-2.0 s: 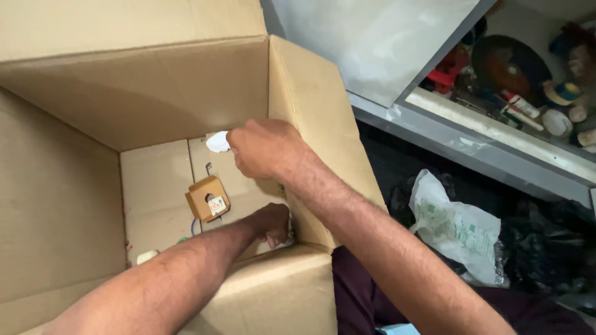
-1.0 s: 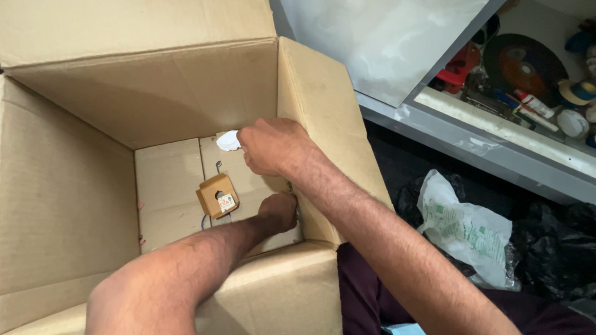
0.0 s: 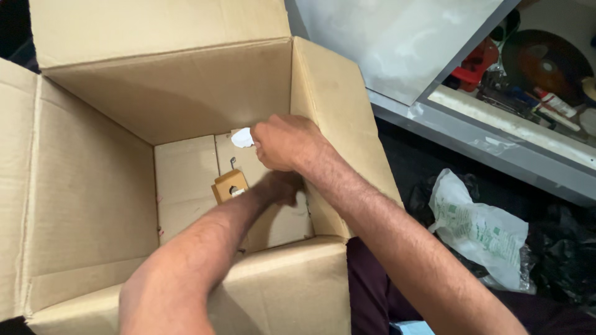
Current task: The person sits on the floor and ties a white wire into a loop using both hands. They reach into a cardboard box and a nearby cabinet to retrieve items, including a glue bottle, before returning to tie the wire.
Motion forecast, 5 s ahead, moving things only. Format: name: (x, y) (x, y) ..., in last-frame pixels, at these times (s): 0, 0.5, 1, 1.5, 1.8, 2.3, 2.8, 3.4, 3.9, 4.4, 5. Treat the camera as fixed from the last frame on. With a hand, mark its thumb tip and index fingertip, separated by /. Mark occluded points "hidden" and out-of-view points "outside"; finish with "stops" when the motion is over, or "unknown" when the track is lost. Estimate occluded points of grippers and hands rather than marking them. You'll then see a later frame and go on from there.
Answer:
left hand: (296, 205)/(297, 195) (301, 238)/(289, 227) (300, 211)/(302, 195) (301, 197)/(298, 184) (301, 196)/(300, 185) (300, 196)/(301, 190) (307, 223)/(300, 206) (301, 197)/(303, 193) (300, 194)/(302, 193) (297, 181)/(299, 176) (299, 181)/(303, 179)
right hand: (265, 144)/(266, 147) (264, 144)/(265, 146) (263, 147)/(267, 149) (266, 147)/(268, 150) (266, 149)/(268, 151) (266, 148)/(269, 151) (266, 146)/(268, 149) (267, 155)/(268, 153) stops

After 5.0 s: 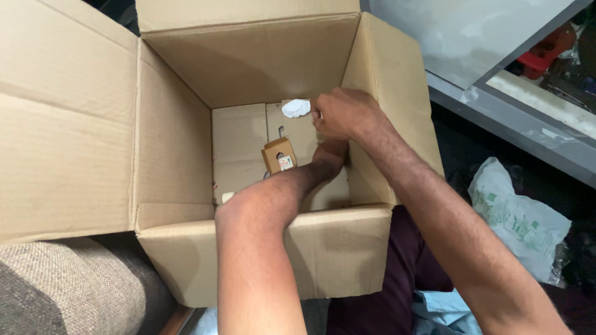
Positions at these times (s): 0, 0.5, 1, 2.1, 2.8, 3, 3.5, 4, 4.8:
small metal bolt with nut: hidden hidden hidden hidden hidden (318, 95) (436, 121) (562, 185) (584, 197)
left hand: (340, 152)/(344, 151) (342, 154)/(346, 140) (346, 159)/(348, 145) (342, 188)/(338, 182) (325, 124)/(322, 126) (318, 108)/(320, 109) (431, 131)/(431, 129) (562, 201)/(540, 197) (579, 192)/(558, 205)
right hand: (320, 117)/(321, 115) (322, 118)/(319, 115) (321, 116)/(321, 114) (323, 114)/(322, 115) (319, 87)/(319, 83) (326, 66)/(322, 58) (436, 138)/(446, 120) (556, 196)/(565, 192) (565, 215)/(581, 210)

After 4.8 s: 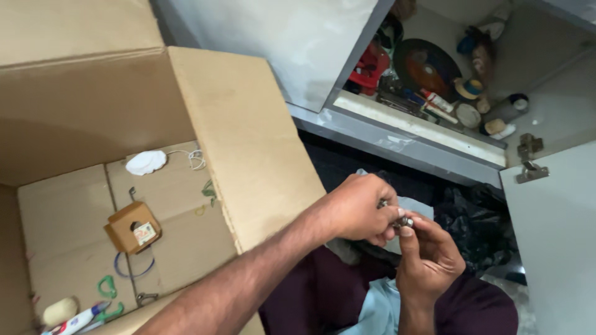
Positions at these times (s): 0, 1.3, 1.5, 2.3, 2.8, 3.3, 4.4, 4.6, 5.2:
small metal bolt with nut: (402, 221) (418, 234) (417, 230) (417, 227) (413, 226) (412, 226) (409, 223) stops
left hand: (404, 208)/(395, 224) (416, 228)/(402, 241) (417, 222)/(408, 237) (416, 222)/(407, 236) (411, 220)/(408, 233) (411, 219)/(406, 234) (405, 217)/(402, 228) (406, 218)/(402, 230) (405, 218)/(400, 232)
right hand: (406, 227)/(414, 219) (399, 238)/(422, 218) (410, 233)/(425, 222) (406, 237)/(431, 219) (409, 225)/(418, 219) (402, 235)/(424, 210) (404, 228)/(413, 216) (396, 237)/(418, 212) (396, 237)/(417, 217)

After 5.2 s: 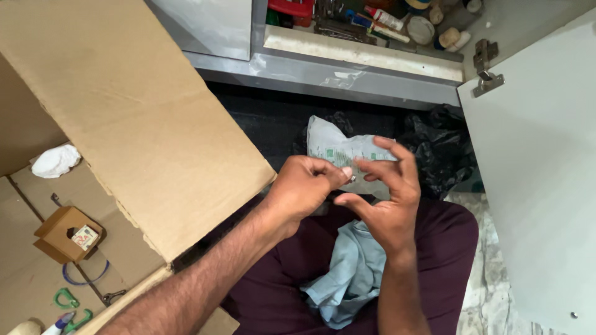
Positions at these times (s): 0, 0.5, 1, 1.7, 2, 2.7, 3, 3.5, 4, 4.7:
small metal bolt with nut: (352, 178) (351, 177) (352, 176) (352, 175) (353, 175) (356, 177) (355, 180) (350, 176) (345, 167) (368, 149)
left hand: (349, 171)/(346, 187) (349, 172)/(347, 184) (348, 171)/(347, 184) (347, 171)/(348, 178) (349, 171)/(349, 178) (350, 174)/(348, 185) (351, 174)/(346, 188) (349, 168)/(348, 188) (328, 157)/(342, 149) (373, 144)/(386, 136)
right hand: (340, 193)/(360, 167) (339, 185)/(353, 174) (340, 187)/(355, 167) (349, 181)/(355, 169) (352, 182)/(357, 168) (345, 196)/(359, 170) (342, 196)/(363, 163) (347, 183)/(351, 167) (345, 176)/(349, 165) (364, 159)/(368, 149)

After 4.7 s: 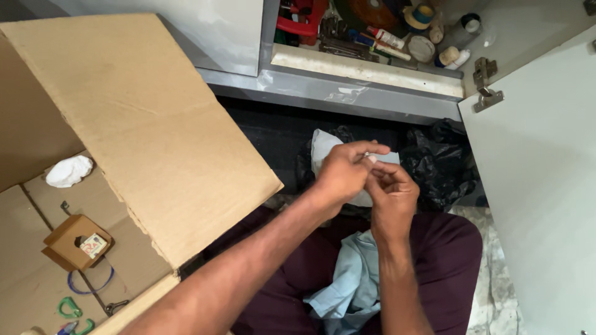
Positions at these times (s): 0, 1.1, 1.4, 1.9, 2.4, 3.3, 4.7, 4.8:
small metal bolt with nut: (370, 164) (355, 58) (342, 37) hidden hidden hidden hidden hidden
left hand: (374, 159)/(387, 151) (321, 104)/(313, 86) (318, 110)/(313, 92) (314, 109)/(318, 105) (315, 109)/(318, 107) (317, 108)/(316, 106) (208, 78)/(175, 48) (192, 69)/(157, 40)
right hand: (366, 173)/(370, 163) (355, 64)/(361, 62) (344, 38)/(352, 32) (343, 34)/(349, 32) (335, 30)/(343, 32) (350, 109)/(360, 97) (331, 111)/(345, 100) (322, 101)/(333, 89)

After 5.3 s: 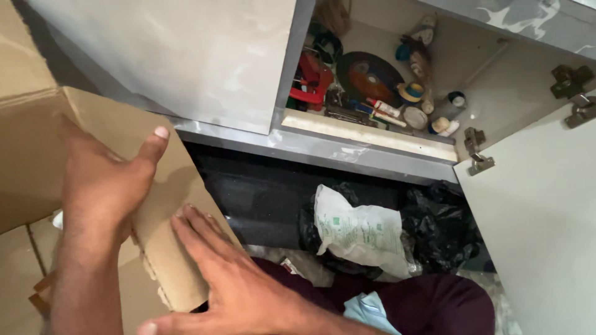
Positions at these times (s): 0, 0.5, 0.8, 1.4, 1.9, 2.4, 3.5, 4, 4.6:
large cardboard box: (79, 219) (48, 231) (79, 238) (102, 215) (73, 231) (87, 247) stops
white glue bottle with blue cap: hidden hidden hidden hidden (125, 306) hidden (133, 290) (195, 219) (284, 190)
left hand: (161, 129)/(80, 105) (142, 150)/(118, 167) (107, 99)/(79, 101) (146, 152)/(131, 152) (143, 244)/(129, 240) (123, 279)/(115, 284) (157, 252)/(128, 257) (201, 196)/(195, 205) (292, 173)/(277, 175)
right hand: (156, 332)/(183, 217) (171, 262)/(157, 193) (188, 195)/(145, 133) (269, 186)/(252, 144) (266, 195)/(254, 135) (203, 251)/(193, 225) (198, 259)/(195, 227) (204, 237)/(203, 202) (292, 210)/(297, 177)

